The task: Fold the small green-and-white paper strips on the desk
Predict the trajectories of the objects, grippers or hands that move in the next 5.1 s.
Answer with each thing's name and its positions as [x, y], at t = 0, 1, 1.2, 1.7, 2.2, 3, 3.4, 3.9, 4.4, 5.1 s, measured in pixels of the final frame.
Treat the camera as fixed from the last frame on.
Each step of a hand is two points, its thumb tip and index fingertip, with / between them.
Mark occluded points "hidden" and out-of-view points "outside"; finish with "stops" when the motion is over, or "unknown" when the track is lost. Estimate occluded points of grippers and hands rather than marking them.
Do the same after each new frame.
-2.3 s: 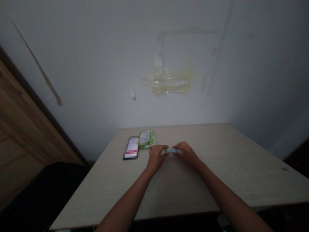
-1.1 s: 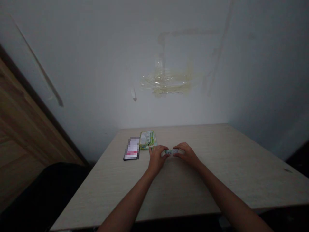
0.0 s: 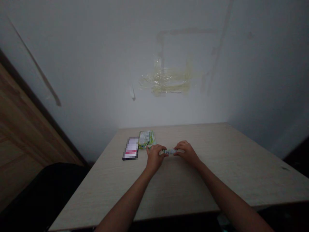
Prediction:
narrow folded green-and-white paper strip: [171, 151] [171, 152] [171, 151] [171, 151] [171, 151] [173, 151] [181, 145] [187, 142] stops
right hand: [174, 153]/[174, 150] [173, 154]/[173, 151] [174, 153]/[174, 149] [175, 153]/[175, 149] [175, 153]/[175, 150] [177, 152]/[177, 152] [184, 146]/[184, 148] [189, 143]/[189, 145] [189, 144]/[189, 145] [178, 150]/[173, 148]

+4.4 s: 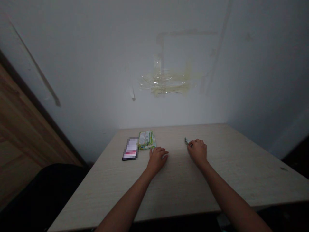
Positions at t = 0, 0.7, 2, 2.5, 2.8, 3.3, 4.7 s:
green-and-white printed paper sheet: [146, 139] [146, 139] [148, 141] [150, 142] [153, 143] [165, 147] [168, 151]
left hand: [166, 156]/[168, 154] [165, 155]/[167, 153] [156, 150]/[156, 146] [157, 150]/[156, 147] [157, 150]/[158, 152] [167, 155]/[167, 155] [168, 160]/[169, 158]
right hand: [189, 145]/[189, 145] [178, 151]/[173, 148] [175, 154]/[171, 151] [175, 154]/[171, 152] [175, 154]/[171, 152] [176, 153]/[171, 149] [174, 161]/[171, 154]

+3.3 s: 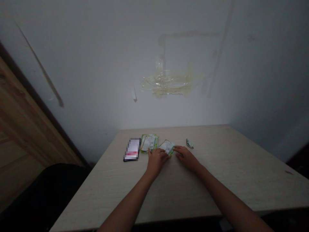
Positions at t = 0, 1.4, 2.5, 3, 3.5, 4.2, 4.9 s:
green-and-white printed paper sheet: [167, 148] [170, 152] [170, 154] stops
right hand: [177, 155]/[172, 150] [175, 163]/[173, 156] [177, 155]/[175, 156] [176, 158]/[173, 157] [178, 155]/[174, 153] [177, 155]/[174, 155] [178, 154]/[175, 150]

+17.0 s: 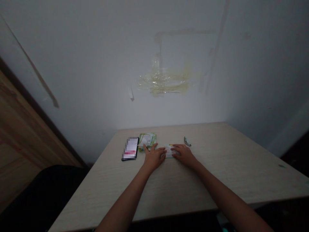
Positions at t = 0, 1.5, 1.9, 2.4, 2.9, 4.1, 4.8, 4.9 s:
right hand: [173, 155]/[171, 149] [177, 151]/[175, 151] [177, 150]/[175, 149] [176, 147]/[174, 146] [176, 147]/[173, 144] [177, 153]/[175, 150] stops

